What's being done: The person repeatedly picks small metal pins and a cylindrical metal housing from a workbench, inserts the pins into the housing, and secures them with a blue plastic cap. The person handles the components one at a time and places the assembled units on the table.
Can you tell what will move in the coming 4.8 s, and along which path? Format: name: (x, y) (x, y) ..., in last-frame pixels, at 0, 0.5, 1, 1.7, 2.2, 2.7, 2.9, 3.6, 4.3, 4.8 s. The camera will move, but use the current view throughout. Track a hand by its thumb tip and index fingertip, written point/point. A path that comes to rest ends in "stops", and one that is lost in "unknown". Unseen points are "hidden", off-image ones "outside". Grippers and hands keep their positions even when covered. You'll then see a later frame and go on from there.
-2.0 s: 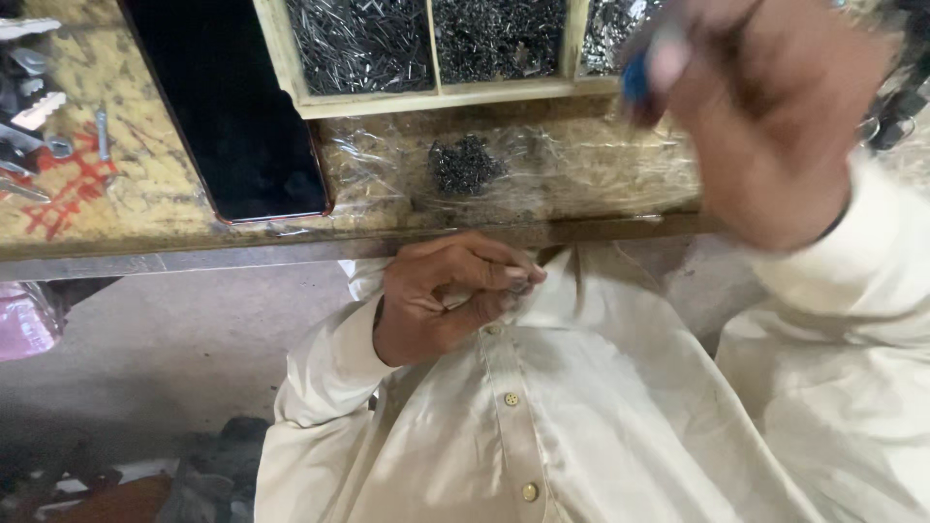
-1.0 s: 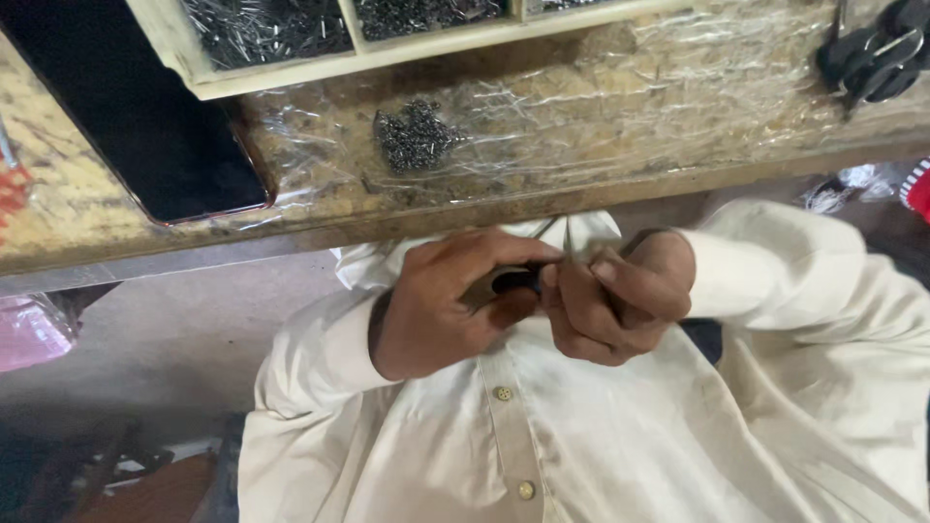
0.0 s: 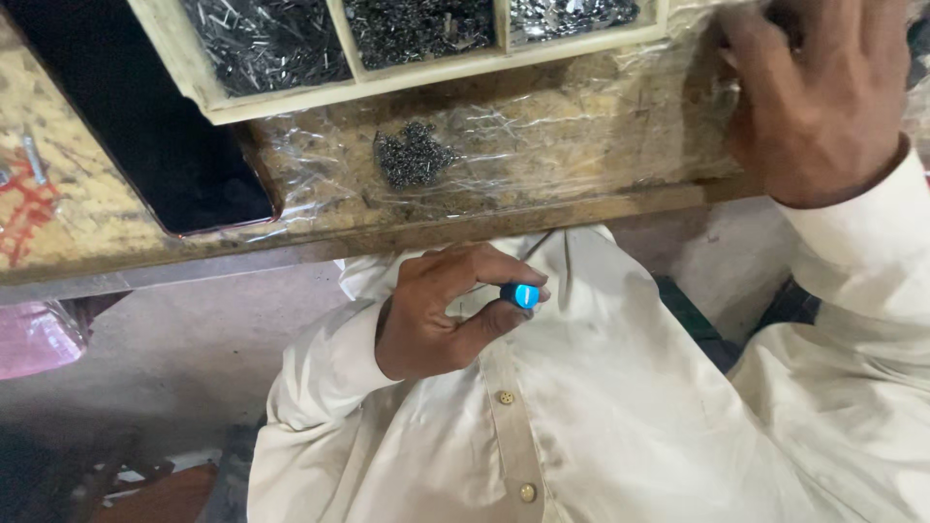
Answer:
grey metal lock cylinder: (510, 293) (479, 264) (485, 277) hidden hidden hidden hidden hidden hidden hidden
blue cap: (526, 295) (496, 263) (492, 278) hidden hidden hidden hidden hidden hidden hidden
black-headed keys on a ring: hidden (559, 281) (529, 276) hidden hidden hidden hidden hidden hidden hidden
tiny metal plate: hidden hidden hidden hidden hidden hidden hidden (588, 136) (522, 287) (513, 311)
left hand: (521, 309)/(527, 277) (493, 269)/(492, 235) (486, 296)/(485, 256) (504, 296)/(450, 213) (516, 301)/(494, 245) (513, 300)/(496, 245) (514, 304)/(500, 247) (505, 297)/(487, 249) (498, 295)/(518, 279) (347, 316)/(438, 199)
right hand: (766, 99)/(753, 55) (575, 266)/(577, 249) (557, 272)/(549, 270) (676, 57)/(674, 27) (679, 55)/(681, 26) (699, 30)/(706, 6) (698, 28)/(703, 5) (657, 156)/(667, 137) (545, 298)/(547, 222) (472, 289)/(456, 290)

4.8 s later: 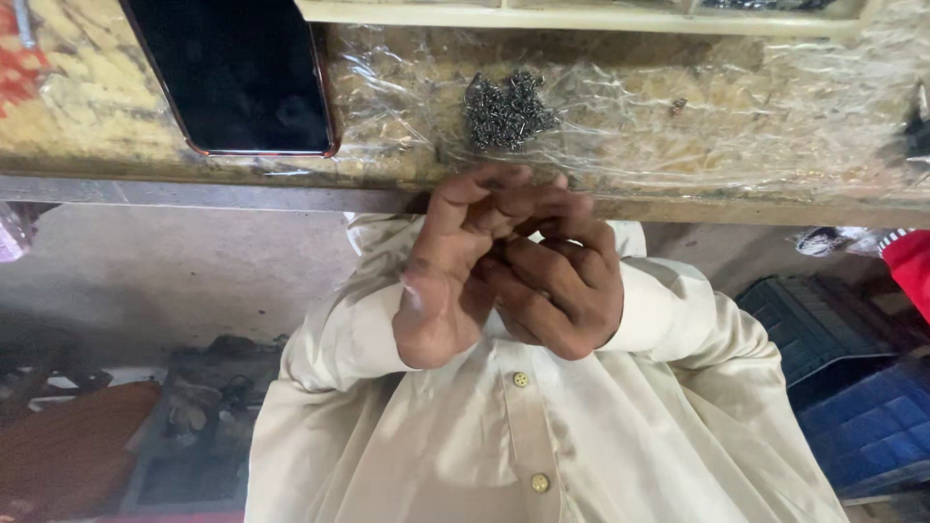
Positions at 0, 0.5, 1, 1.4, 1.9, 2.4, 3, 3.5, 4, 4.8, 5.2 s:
tiny metal plate: (554, 299) (544, 326) (487, 306) (486, 308) (537, 298) (521, 276) (514, 267) (528, 257) (534, 256) (550, 261) (549, 260)
left hand: (410, 285)/(514, 167) (525, 328)/(530, 285) (498, 311)/(486, 300) (486, 320)/(470, 307) (529, 308)/(522, 288) (516, 276)/(522, 273) (508, 265)/(520, 255) (517, 258)/(527, 247) (522, 260)/(533, 248) (546, 273)/(540, 262) (542, 266)/(536, 253)
right hand: (508, 266)/(499, 267) (572, 314)/(569, 308) (571, 243)/(546, 208) (621, 189)/(636, 154) (619, 202)/(624, 170) (670, 160)/(699, 141) (658, 199)/(672, 184) (663, 160)/(658, 135) (623, 147)/(626, 125) (588, 255)/(591, 256) (569, 250)/(575, 237)

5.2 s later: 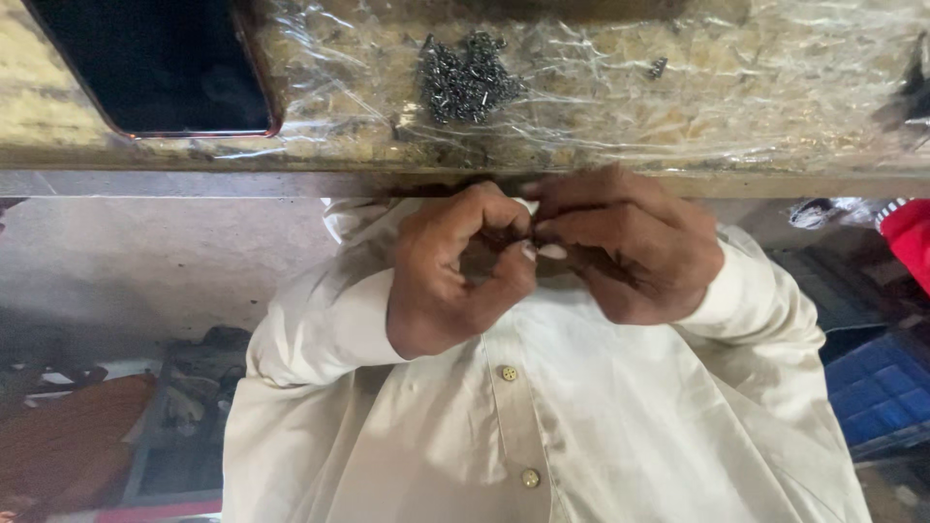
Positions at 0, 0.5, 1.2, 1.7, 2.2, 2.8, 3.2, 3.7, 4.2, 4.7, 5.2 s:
grey metal lock cylinder: hidden hidden hidden hidden hidden hidden hidden outside (545, 213) (557, 143) (564, 90)
tiny metal plate: (529, 241) (475, 230) (502, 249) (524, 240) (527, 240) (529, 235) (520, 237) (508, 240) (496, 243) hidden hidden
left hand: (520, 248)/(513, 234) (466, 236)/(459, 218) (490, 255)/(502, 246) (513, 243)/(515, 237) (517, 242)/(520, 235) (517, 238)/(522, 223) (521, 195)/(527, 178) (545, 150)/(546, 131) (491, 242)/(502, 238) (519, 183)/(521, 172) (528, 139)/(529, 126)
right hand: (548, 230)/(552, 216) (540, 180)/(508, 147) (584, 237)/(587, 232) (542, 242)/(558, 245) (542, 233)/(580, 221) (560, 240)/(577, 210) unknown

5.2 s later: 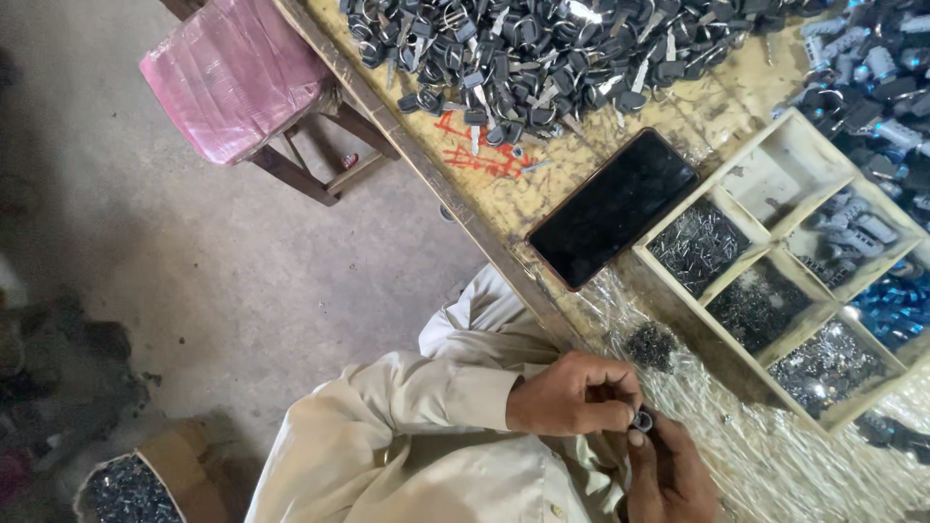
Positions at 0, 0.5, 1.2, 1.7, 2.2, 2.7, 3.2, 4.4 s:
grey metal lock cylinder: (642, 420) (642, 429) (632, 431) (629, 440) (625, 434) (619, 463) (591, 482) (629, 477)
left hand: (627, 420)/(629, 416) (628, 427)/(627, 428) (621, 430)/(623, 425) (620, 435)/(619, 432) (617, 431)/(617, 428) (601, 452)/(603, 450) (591, 468)/(592, 460) (600, 505)/(635, 474)
right hand: (639, 435)/(649, 414) (636, 444)/(645, 421) (628, 445)/(642, 426) (624, 453)/(642, 437) (619, 452)/(639, 431) (618, 473)/(637, 463) (587, 492)/(615, 481) (604, 501)/(632, 479)

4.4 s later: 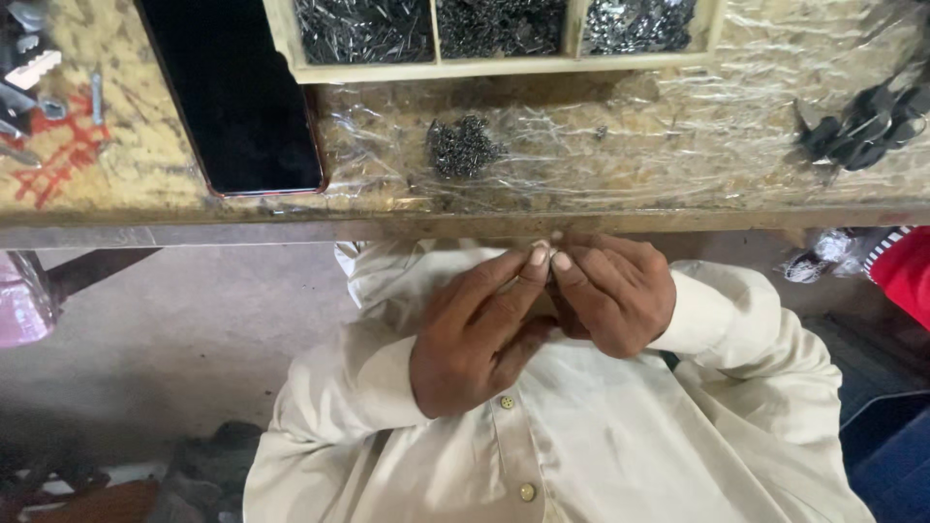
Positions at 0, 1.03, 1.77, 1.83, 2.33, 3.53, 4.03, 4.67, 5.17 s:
grey metal lock cylinder: hidden hidden hidden hidden hidden hidden (724, 96) (567, 161) (486, 194)
blue cap: hidden hidden hidden hidden hidden hidden (746, 88) (580, 170) (509, 199)
black-headed keys on a ring: hidden hidden hidden hidden hidden hidden (793, 95) (583, 206) (539, 212)
grey metal lock cylinder: (548, 257) (520, 232) (491, 240) (491, 241) (503, 246) (510, 264) (507, 245) stops
blue cap: hidden hidden (552, 232) (555, 231) (524, 260) (525, 265) (521, 244) (521, 236) (530, 242)
left hand: (537, 312)/(535, 270) (514, 247)/(522, 239) (498, 251)/(483, 247) (496, 251)/(479, 248) (498, 257)/(490, 247) (525, 275)/(527, 248) (522, 255)/(523, 223) (518, 240)/(518, 216) (528, 254)/(514, 217)

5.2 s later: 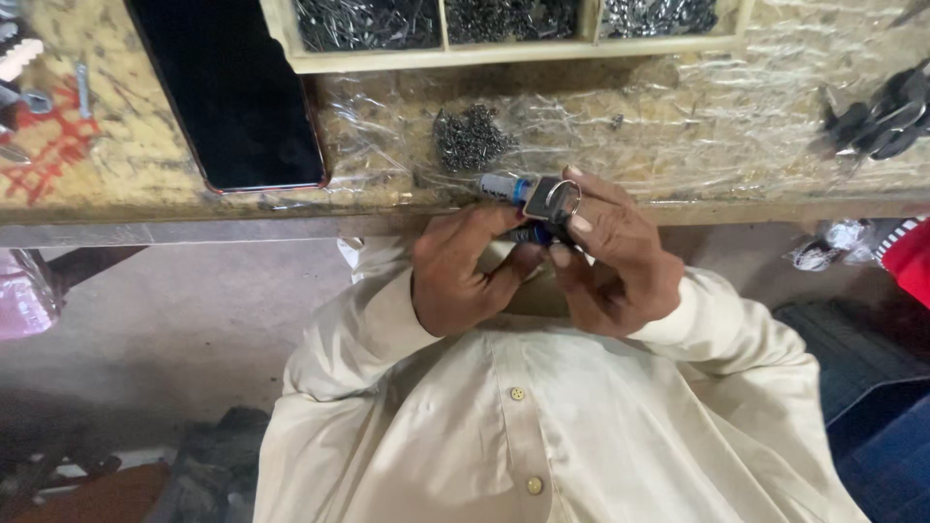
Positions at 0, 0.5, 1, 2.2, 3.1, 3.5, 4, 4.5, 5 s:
tiny metal plate: hidden hidden hidden (493, 246) (529, 263) (535, 265) (522, 267) (527, 258) (502, 267)
left hand: (538, 246)/(524, 208) (523, 256)/(500, 182) (517, 263)/(499, 212) (489, 262)/(484, 245) (518, 271)/(513, 262) (523, 267)/(525, 255) (510, 264)/(508, 255) (520, 260)/(521, 249) (499, 273)/(505, 269)
right hand: (563, 233)/(579, 212) outside (626, 160)/(632, 137) (568, 173)/(573, 162) (553, 272)/(551, 264) (560, 260)/(557, 254) (635, 147)/(631, 125) (620, 124)/(627, 102) (572, 255)/(570, 250)

